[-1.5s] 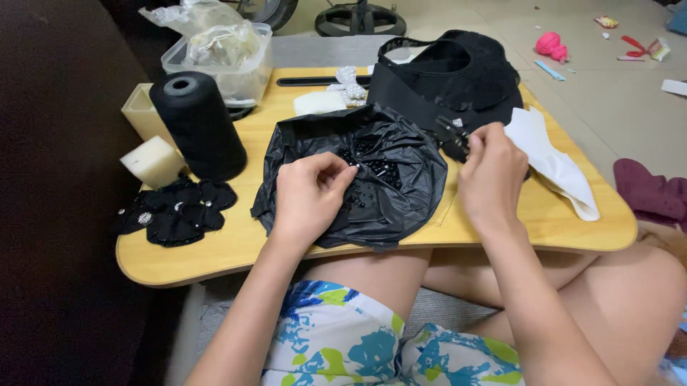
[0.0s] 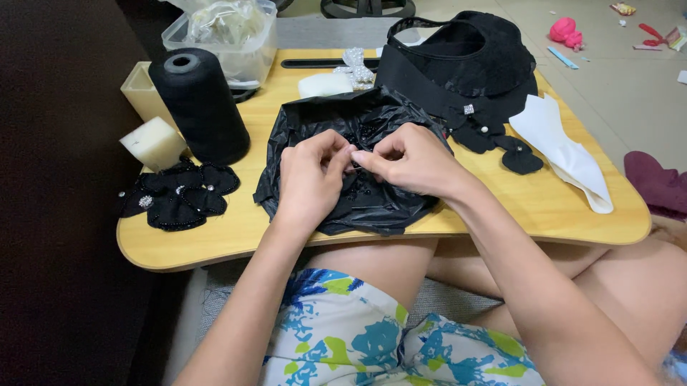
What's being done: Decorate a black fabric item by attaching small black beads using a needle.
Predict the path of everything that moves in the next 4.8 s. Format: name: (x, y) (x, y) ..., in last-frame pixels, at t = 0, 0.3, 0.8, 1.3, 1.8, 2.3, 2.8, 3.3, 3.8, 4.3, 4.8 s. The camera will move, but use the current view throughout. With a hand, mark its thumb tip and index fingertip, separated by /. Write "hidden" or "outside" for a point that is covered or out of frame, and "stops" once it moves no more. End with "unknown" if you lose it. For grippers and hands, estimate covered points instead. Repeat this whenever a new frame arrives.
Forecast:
sewing needle with thread: (353, 153) (353, 153) (354, 153) (353, 152) (353, 148) (340, 153) (382, 160) (426, 133) (426, 132) (362, 148) (357, 150)
left hand: (347, 150)/(352, 160) (347, 151)/(353, 162) (347, 150)/(352, 160) (345, 147)/(352, 159) (347, 146)/(353, 160) (349, 145)/(351, 151) (338, 139)/(342, 153) (314, 132)/(316, 149) (295, 126)/(302, 135) (328, 140)/(328, 156) (339, 141)/(344, 149)
right hand: (363, 162)/(379, 183) (364, 162)/(380, 185) (363, 164)/(380, 185) (363, 165)/(380, 185) (460, 136)/(472, 139) (341, 159)/(342, 138) (385, 149)/(380, 155) (431, 130)/(426, 132) (454, 121)/(452, 125) (425, 123)/(424, 134) (399, 136)/(396, 151)

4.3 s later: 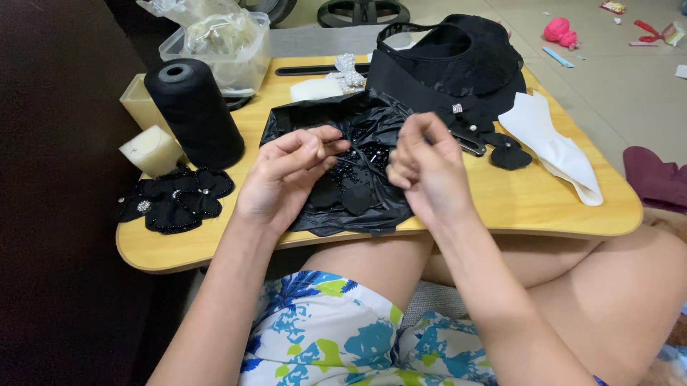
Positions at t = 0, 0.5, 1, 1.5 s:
left hand: (315, 139)/(316, 155) (327, 140)/(333, 149) (334, 143)/(339, 141) (334, 152)/(321, 128)
right hand: (410, 120)/(410, 131) (385, 134)/(384, 148) (380, 136)/(378, 151) (364, 155)/(362, 155)

